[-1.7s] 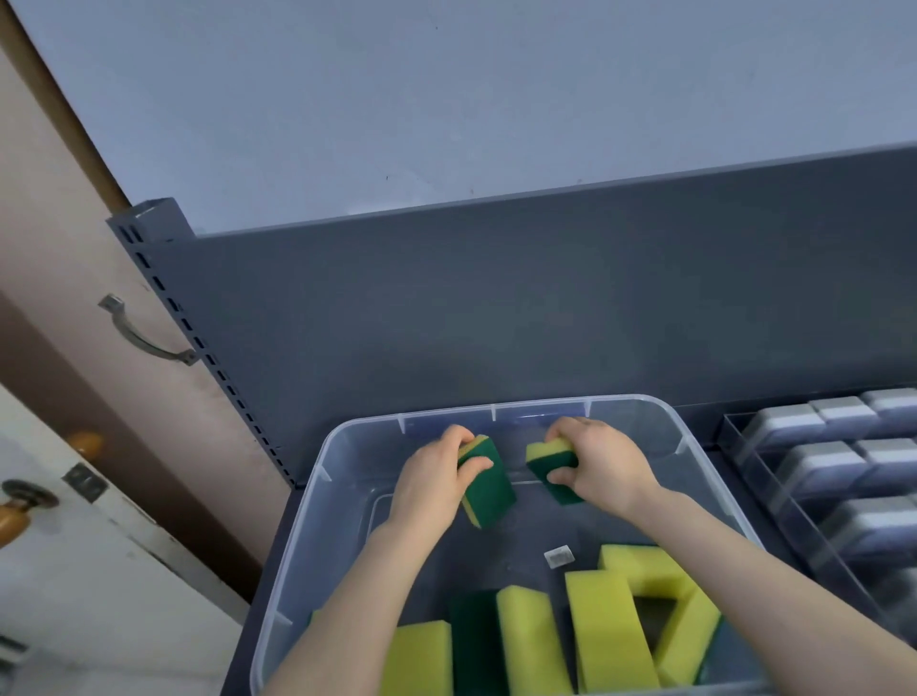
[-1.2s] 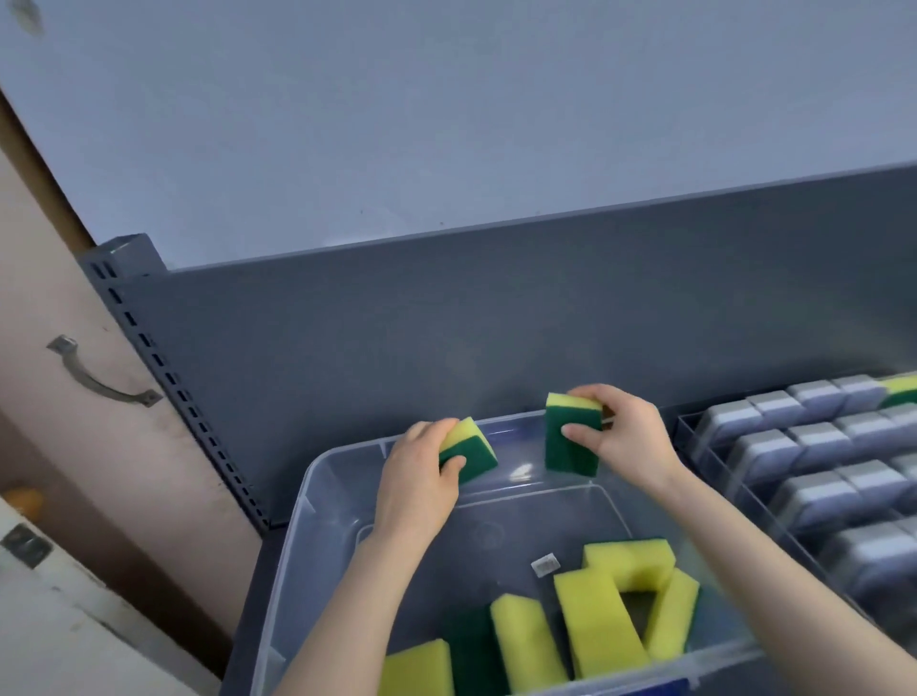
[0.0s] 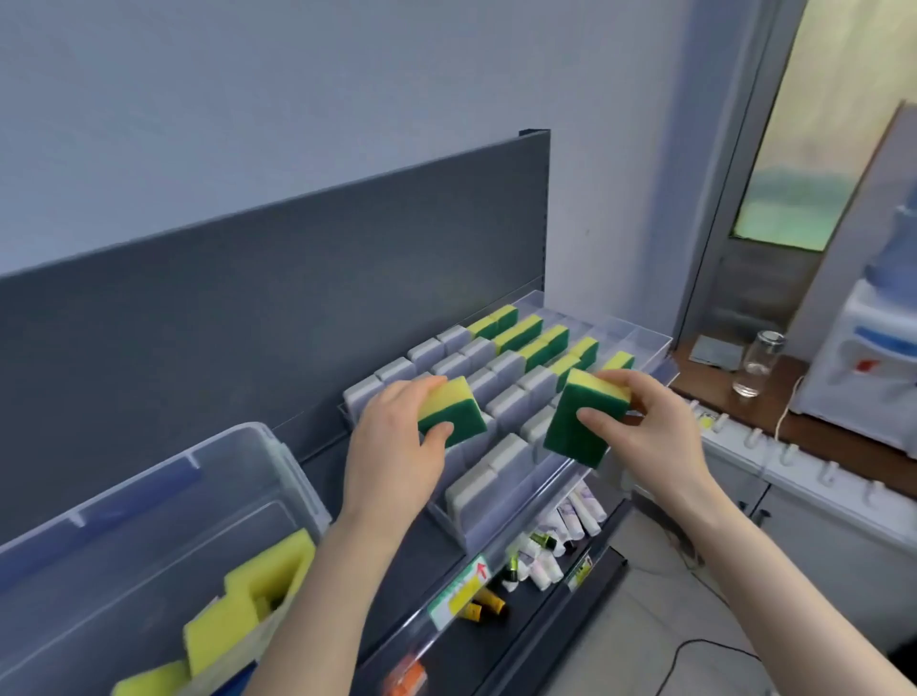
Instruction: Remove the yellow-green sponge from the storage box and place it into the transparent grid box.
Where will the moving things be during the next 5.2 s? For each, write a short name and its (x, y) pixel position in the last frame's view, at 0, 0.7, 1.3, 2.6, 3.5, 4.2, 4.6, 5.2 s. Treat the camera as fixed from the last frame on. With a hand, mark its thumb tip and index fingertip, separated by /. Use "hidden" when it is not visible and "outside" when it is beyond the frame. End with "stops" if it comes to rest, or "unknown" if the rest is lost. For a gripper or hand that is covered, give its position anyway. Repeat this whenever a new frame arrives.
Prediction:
yellow-green sponge: (453, 410) (612, 367) (600, 295) (558, 247) (546, 278) (541, 291) (545, 284) (562, 272)
yellow-green sponge: (586, 418) (724, 390) (698, 314) (592, 245) (561, 266) (549, 288) (553, 283) (576, 266)
left hand: (445, 421)/(446, 377) (593, 381)/(590, 341) (581, 309)/(581, 282) (541, 266)/(536, 253) (529, 295)/(522, 283) (523, 312)/(518, 305) (536, 300)/(520, 287) (482, 335)/(465, 325)
right hand: (582, 412)/(592, 375) (710, 388)/(717, 355) (688, 319)/(694, 291) (580, 258)/(577, 241) (550, 280)/(543, 272) (546, 297)/(536, 298) (548, 296)/(533, 291) (534, 304)/(510, 289)

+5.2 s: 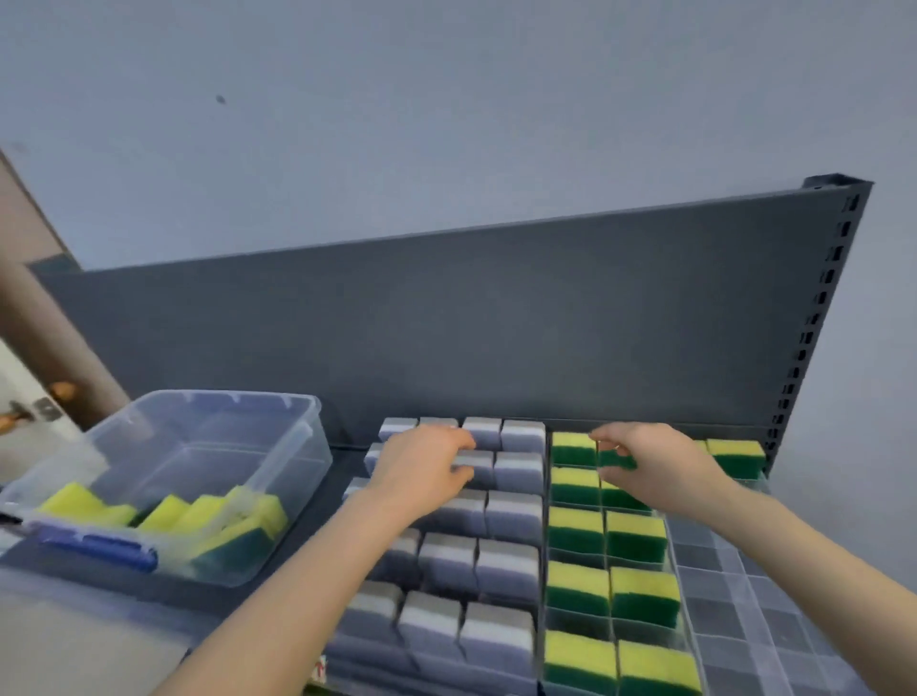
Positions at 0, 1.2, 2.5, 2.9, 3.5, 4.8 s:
yellow-green sponge: hidden (182, 512) (208, 448) (184, 452) (211, 445) (149, 408)
yellow-green sponge: hidden hidden (233, 547) (233, 547) (233, 547) (195, 430)
left hand: (472, 459)/(477, 433) (85, 511)/(99, 493) (194, 428)/(197, 423) (204, 432)/(213, 434) (206, 424)/(216, 419) (160, 400)/(152, 381)
right hand: (596, 467)/(587, 424) (215, 487)/(208, 463) (218, 449)/(212, 438) (192, 452)/(174, 438) (222, 548)/(241, 525) (188, 445)/(180, 429)

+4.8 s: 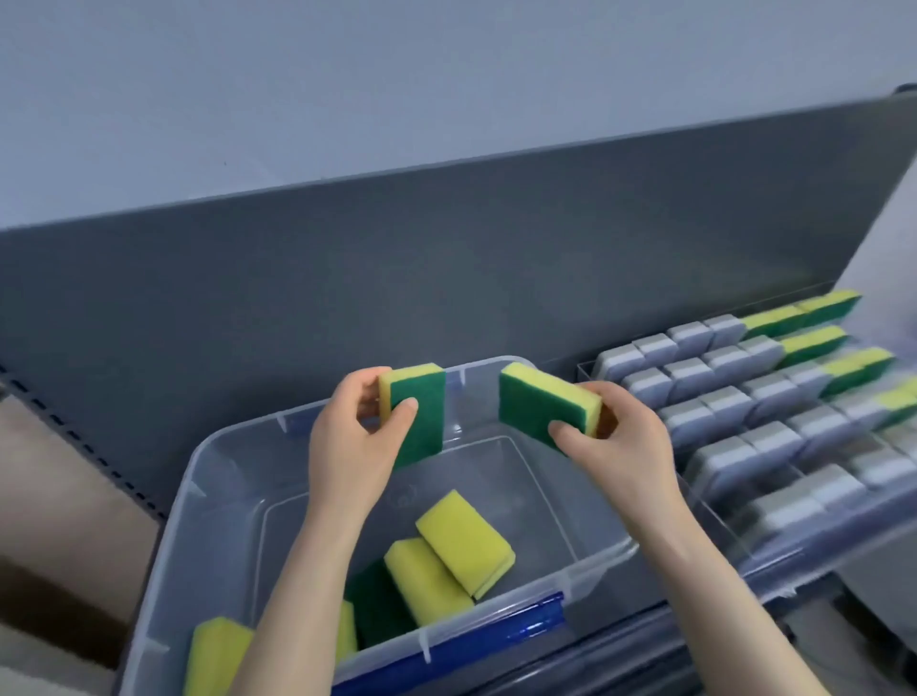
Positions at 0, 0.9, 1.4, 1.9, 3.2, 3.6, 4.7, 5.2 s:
yellow-green sponge: (414, 413) (902, 421) outside outside (896, 277) (873, 307) (843, 337) (856, 330)
yellow-green sponge: (549, 406) outside outside outside (865, 304) (845, 324) (802, 354) (806, 347)
left hand: (408, 400)/(393, 374) (879, 404)/(884, 370) outside outside (897, 279)/(897, 261) (887, 310)/(877, 286) (857, 331)/(839, 323) (883, 328)/(850, 300)
right hand: (555, 428)/(563, 405) outside outside outside outside outside/(913, 281) (885, 318)/(854, 320) (889, 320)/(859, 301)

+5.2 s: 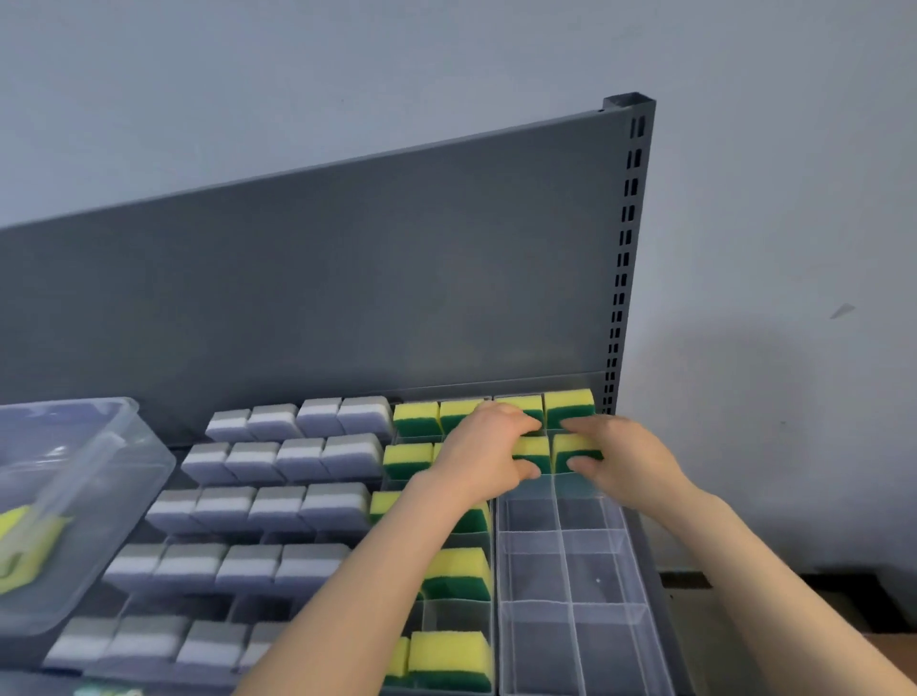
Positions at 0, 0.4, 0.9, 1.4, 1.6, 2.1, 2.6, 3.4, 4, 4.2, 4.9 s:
yellow-green sponge: hidden hidden outside outside outside outside outside (44, 517) (70, 483) (54, 480) (47, 465)
yellow-green sponge: hidden hidden hidden hidden hidden outside outside outside (30, 508) (16, 504) (7, 504)
left hand: (540, 463)/(539, 412) (404, 468)/(403, 428) (75, 577)/(80, 541) outside outside outside outside outside outside outside outside
right hand: (572, 454)/(561, 416) (484, 457)/(478, 414) (275, 521)/(271, 481) outside outside outside outside outside/(15, 510) (54, 460)/(54, 462) (29, 448)/(46, 448) (8, 468)/(24, 459)

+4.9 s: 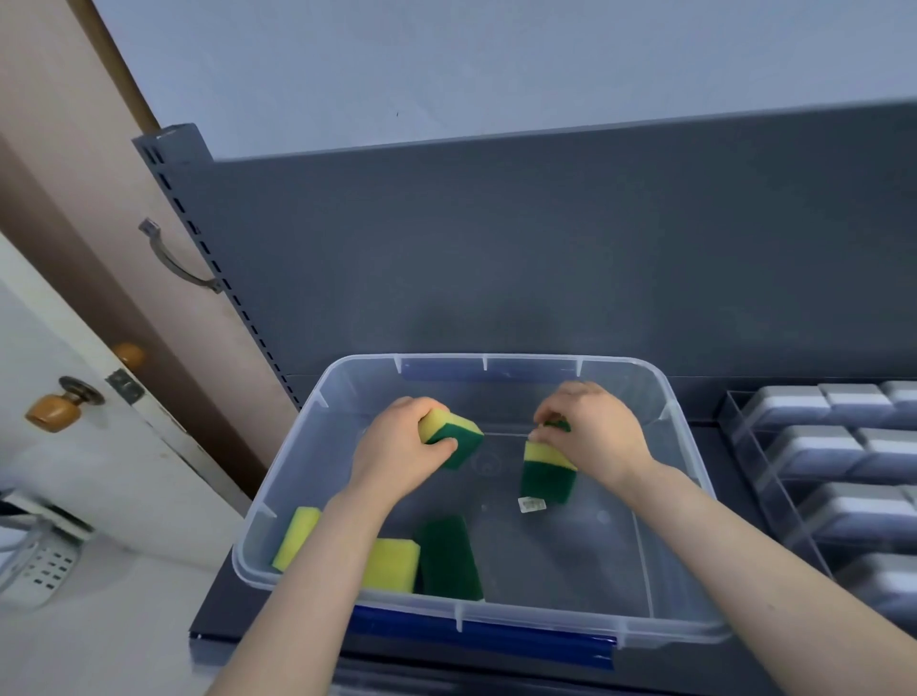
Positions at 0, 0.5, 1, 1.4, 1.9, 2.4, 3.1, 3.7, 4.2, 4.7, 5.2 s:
yellow-green sponge: (453, 436) (455, 436) (456, 433) (463, 440) (544, 418) (901, 489) outside outside outside outside outside
yellow-green sponge: (556, 428) (566, 432) (552, 431) (558, 441) (695, 477) outside outside outside outside outside outside
yellow-green sponge: (547, 472) (530, 533) stops
left hand: (451, 441)/(448, 415) (455, 439)/(451, 411) (456, 435)/(452, 408) (460, 444)/(458, 408) (543, 424)/(546, 382) (854, 495)/(900, 430) outside outside outside outside outside
right hand: (531, 428)/(537, 418) (533, 524)/(529, 478) (574, 435)/(561, 403) (569, 448)/(572, 430) (695, 474)/(729, 430) outside unknown

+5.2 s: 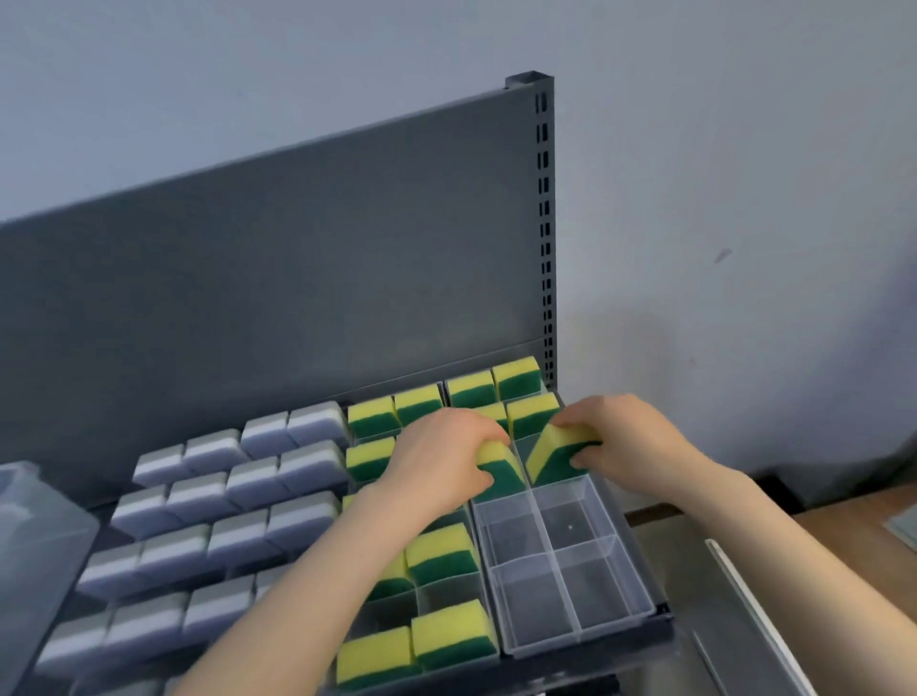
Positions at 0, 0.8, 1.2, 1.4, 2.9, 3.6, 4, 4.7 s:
yellow-green sponge: (560, 452) (542, 464) stops
left hand: (495, 469)/(515, 427) (510, 482)/(514, 443) (490, 474)/(482, 428) (397, 501)/(391, 465) outside outside outside outside
right hand: (572, 455)/(547, 417) (553, 464)/(534, 454) (528, 449)/(514, 410) (464, 475)/(449, 432) outside outside outside outside

